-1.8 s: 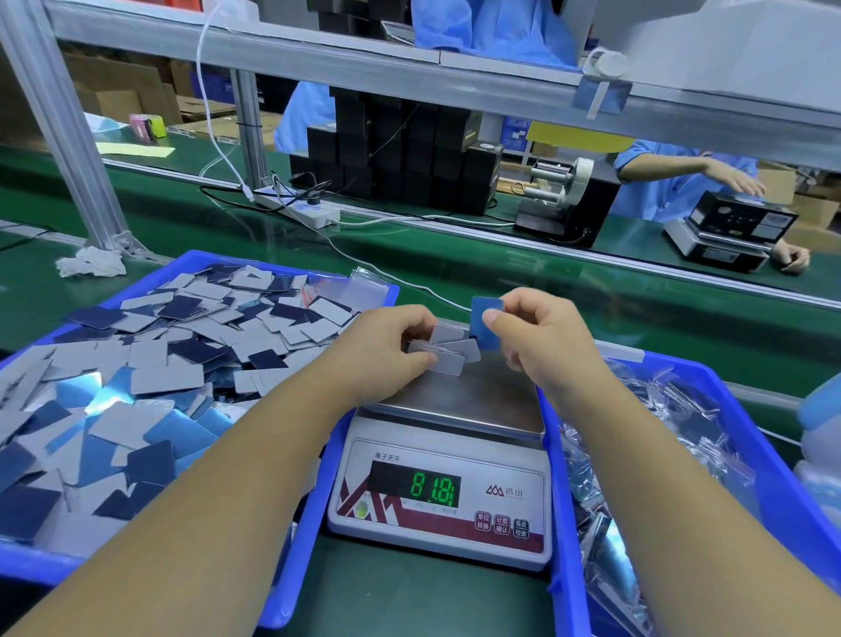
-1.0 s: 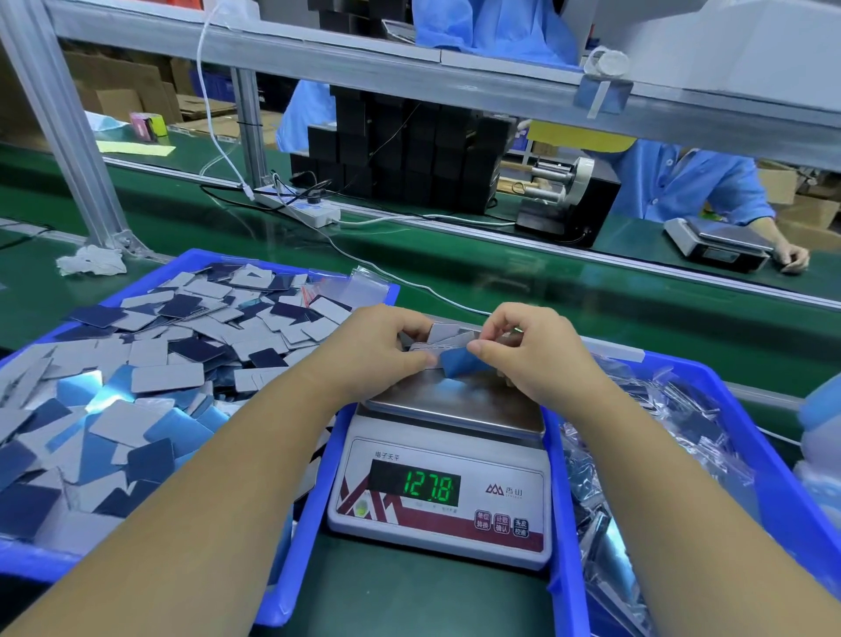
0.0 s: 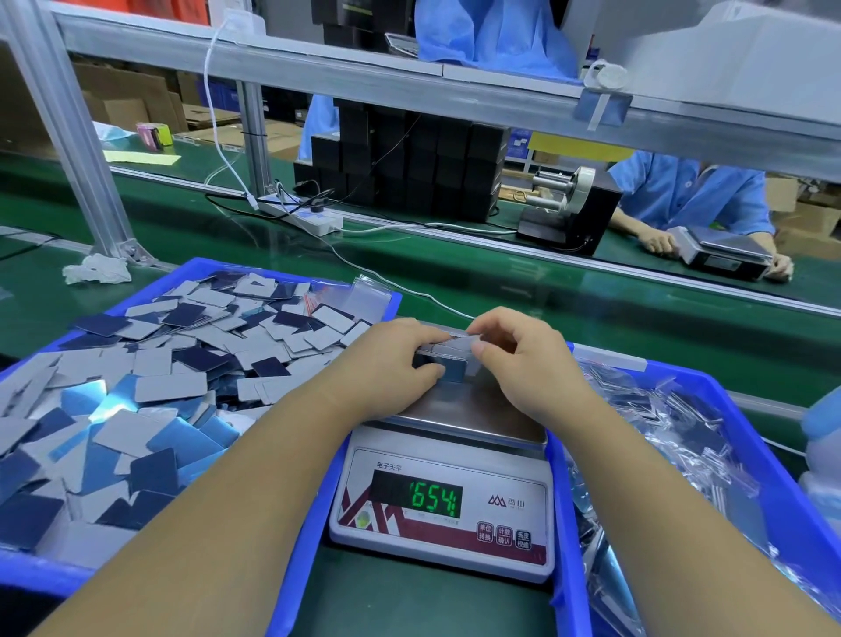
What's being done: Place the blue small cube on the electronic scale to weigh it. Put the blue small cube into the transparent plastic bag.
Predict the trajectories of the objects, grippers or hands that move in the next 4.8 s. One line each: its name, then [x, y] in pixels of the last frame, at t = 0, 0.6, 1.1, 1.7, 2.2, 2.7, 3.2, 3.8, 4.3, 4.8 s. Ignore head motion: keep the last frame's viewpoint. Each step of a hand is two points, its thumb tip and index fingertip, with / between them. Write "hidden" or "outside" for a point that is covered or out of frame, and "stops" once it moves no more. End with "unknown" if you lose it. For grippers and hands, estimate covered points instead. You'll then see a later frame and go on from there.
stack of small blue tiles: [451, 357] [448, 351] [467, 357] [460, 354] [442, 359] [440, 360] [459, 318] [466, 308] [477, 302] [466, 315]
small transparent plastic bag: hidden hidden hidden hidden [369, 294] [364, 268] [435, 286] [433, 330] [433, 276] [423, 324]
left hand: [442, 358]/[455, 325] [440, 357]/[447, 316] [446, 382]/[455, 321] [435, 362]/[455, 321] [350, 336]/[376, 297] [353, 299]/[359, 291] [434, 307]/[437, 294] [441, 318]/[413, 308] [439, 293]/[424, 300] [451, 355]/[451, 353]
right hand: [473, 340]/[465, 335] [457, 362]/[448, 348] [461, 362]/[447, 350] [463, 360]/[451, 355] [445, 359]/[438, 355] [442, 360]/[431, 351] [457, 325]/[449, 310] [466, 313]/[461, 296] [476, 306]/[475, 283] [464, 322]/[462, 302]

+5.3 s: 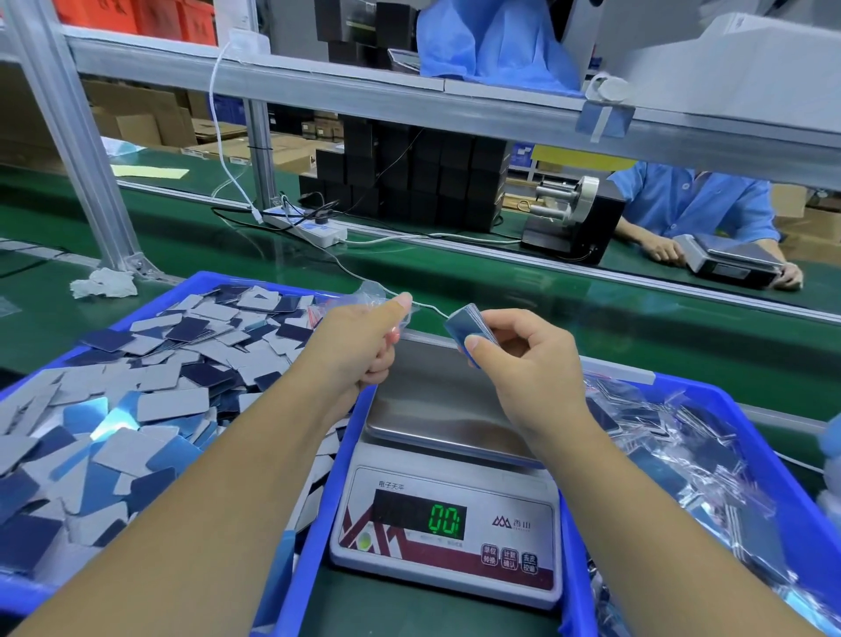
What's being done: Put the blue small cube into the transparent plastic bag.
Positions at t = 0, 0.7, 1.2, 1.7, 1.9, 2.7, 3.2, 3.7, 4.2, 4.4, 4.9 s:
stack of small blue tiles: [470, 332] [446, 350] [437, 354] [437, 329] [433, 321] [437, 340] [432, 360] [468, 374] [462, 379] stops
small transparent plastic bag: [381, 303] [391, 310] [392, 297] [392, 291] [390, 290] [440, 332] [437, 343] [468, 362] [460, 368] stops
left hand: [408, 301]/[389, 332] [421, 293]/[407, 326] [439, 294]/[439, 334] [439, 302]/[437, 329] [445, 305]/[431, 331] [456, 341]/[464, 328] [449, 341]/[446, 324] [453, 343]/[451, 339] [450, 346]/[449, 346] [451, 345]/[453, 346] [453, 350]/[448, 352]
right hand: [471, 340]/[466, 324] [447, 355]/[442, 342] [437, 354]/[440, 339] [447, 334]/[462, 326] [451, 335]/[459, 334] [468, 316]/[493, 296] [467, 335]/[477, 317] [481, 329]/[500, 311] [469, 340]/[478, 318] [469, 340]/[480, 320] [454, 347]/[465, 324]

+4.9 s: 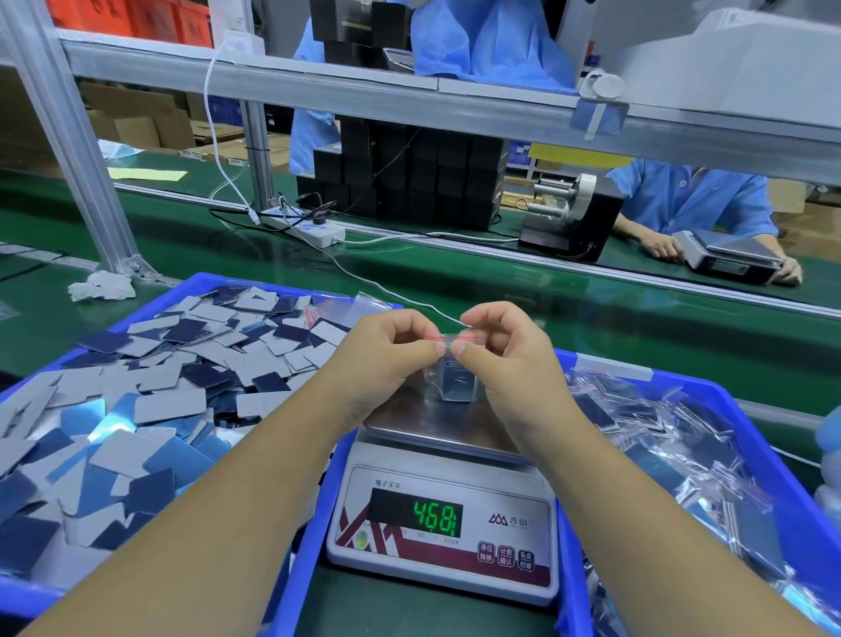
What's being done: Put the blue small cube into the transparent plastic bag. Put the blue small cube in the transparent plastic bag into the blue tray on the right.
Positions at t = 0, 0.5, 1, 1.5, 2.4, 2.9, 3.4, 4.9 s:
stack of small blue tiles: [456, 381] [455, 379] [451, 379] [439, 409] [441, 399] [458, 389] hidden hidden
small transparent plastic bag: [452, 370] [453, 369] [449, 366] [433, 407] [434, 401] [454, 390] hidden hidden
left hand: [448, 349]/[443, 351] [444, 342]/[442, 348] [435, 333]/[432, 336] [405, 308]/[417, 314] [416, 314]/[427, 328] [444, 345]/[446, 361] [454, 355]/[454, 373] [247, 276]/[260, 289]
right hand: [449, 346]/[460, 322] [453, 344]/[470, 324] [463, 338]/[481, 323] [443, 365]/[443, 379] [455, 365]/[450, 377] [438, 403]/[440, 380] [599, 365]/[604, 345] [306, 377]/[277, 355]

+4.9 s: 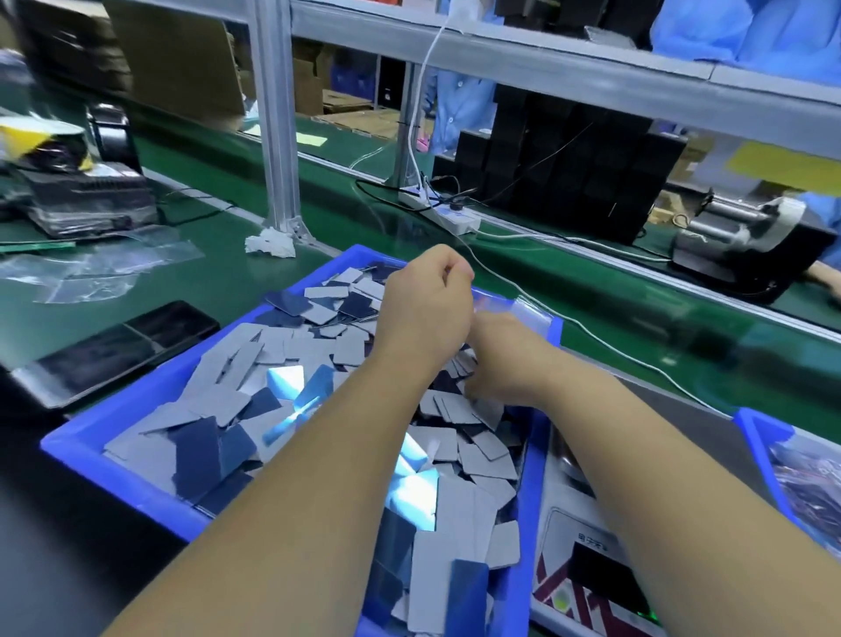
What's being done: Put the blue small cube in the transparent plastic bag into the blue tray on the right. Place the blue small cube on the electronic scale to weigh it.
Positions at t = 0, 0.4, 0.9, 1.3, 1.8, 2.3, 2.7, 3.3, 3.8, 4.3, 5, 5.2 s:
stack of small blue tiles: hidden hidden [479, 334] [524, 314] [685, 430] [692, 462] [701, 470] stops
single small blue tile: hidden hidden hidden hidden hidden [656, 429] [657, 429] [657, 429] [657, 429] [669, 435] [580, 396] [502, 387]
left hand: [454, 268]/[468, 284] [458, 269]/[475, 286] [446, 269]/[463, 283] [496, 259]/[505, 273] [534, 361]/[547, 354] [548, 426]/[523, 425] [526, 417]/[499, 382] [511, 396]/[486, 378] [499, 391]/[474, 386] [494, 381]/[490, 370] [582, 405]/[596, 377] [514, 367]/[515, 370]
right hand: [473, 381]/[445, 351] [478, 350]/[477, 352] [486, 342]/[467, 340] [522, 323]/[515, 290] [689, 419]/[666, 396] [689, 425]/[675, 432] [711, 413]/[691, 418] [707, 416]/[688, 423] [711, 417]/[697, 425] [662, 458]/[660, 440] [623, 452]/[631, 368] [670, 417]/[684, 403]

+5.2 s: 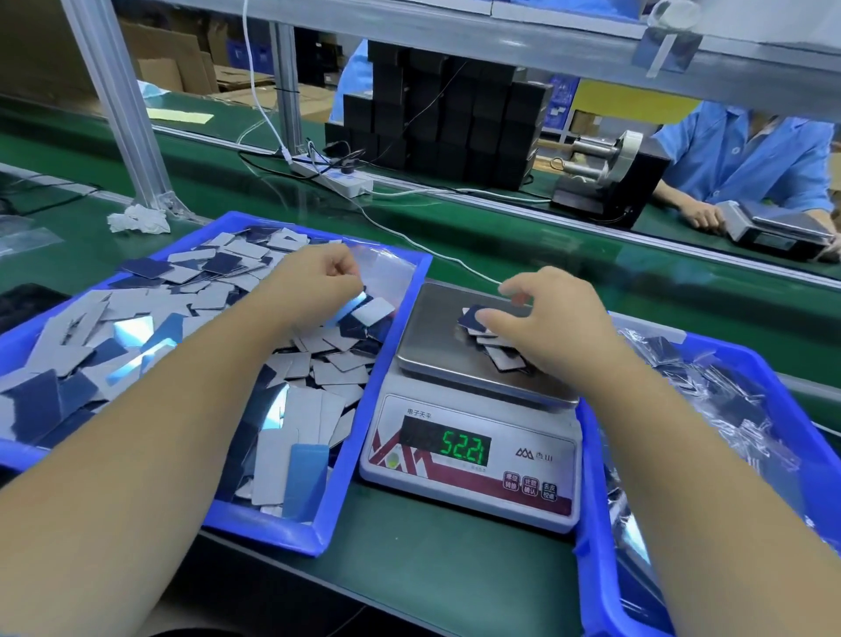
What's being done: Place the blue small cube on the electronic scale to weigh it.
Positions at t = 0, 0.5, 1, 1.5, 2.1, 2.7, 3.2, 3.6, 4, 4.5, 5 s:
stack of small blue tiles: [491, 338] [491, 338] [519, 325] [519, 315] [532, 318] [528, 312] [517, 305] [520, 306] [522, 272] [499, 277] [499, 281]
left hand: [348, 285]/[354, 291] [378, 283]/[392, 295] [468, 327]/[488, 320] [476, 349]/[477, 323] [502, 360]/[494, 325] [501, 363]/[493, 322] [498, 352]/[490, 311] [498, 356]/[491, 311] [508, 326]/[490, 290] [472, 318]/[484, 298] [475, 327]/[504, 280]
right hand: [477, 306]/[500, 297] [501, 339]/[522, 323] [505, 355]/[518, 331] [504, 357]/[513, 344] [521, 368]/[507, 345] [494, 376]/[502, 341] [495, 361]/[517, 342] [493, 367]/[511, 340] [498, 323]/[515, 304] [489, 314]/[464, 287] [488, 330]/[467, 284]

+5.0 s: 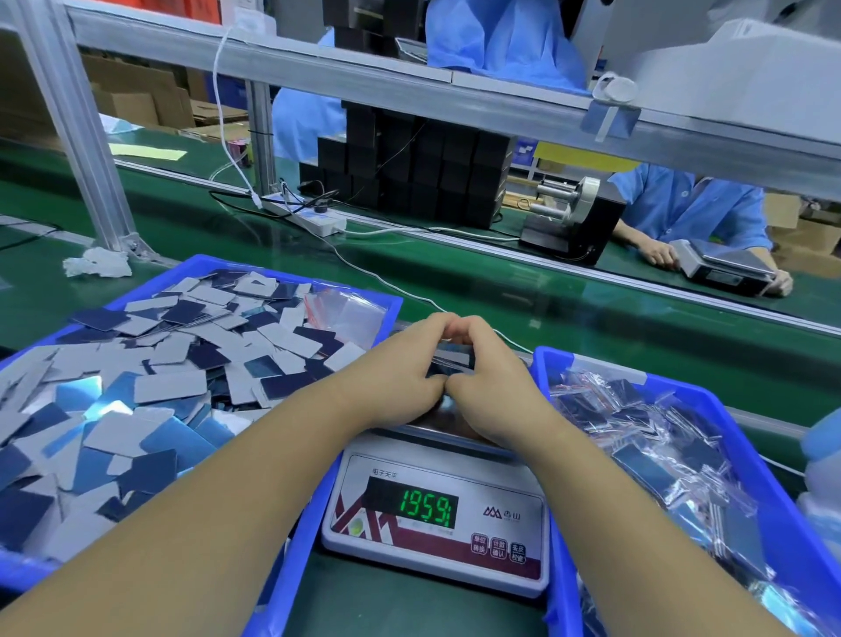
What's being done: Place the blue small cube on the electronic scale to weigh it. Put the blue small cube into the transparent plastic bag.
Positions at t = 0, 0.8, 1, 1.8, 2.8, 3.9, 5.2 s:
stack of small blue tiles: [452, 359] [454, 371] [455, 372] [459, 364] [439, 381] [484, 315] [466, 325]
small transparent plastic bag: hidden hidden hidden hidden [357, 318] [451, 297] [388, 285]
left hand: [442, 379]/[469, 331] [446, 377]/[465, 340] [451, 373]/[454, 365] [445, 377]/[480, 312] [349, 303]/[355, 313] [425, 292]/[424, 310] [419, 322]/[417, 324]
right hand: [454, 382]/[432, 337] [472, 353]/[465, 350] [469, 340]/[460, 353] [445, 378]/[432, 363] [438, 383]/[431, 376] [478, 317]/[479, 312] [462, 326]/[465, 313]

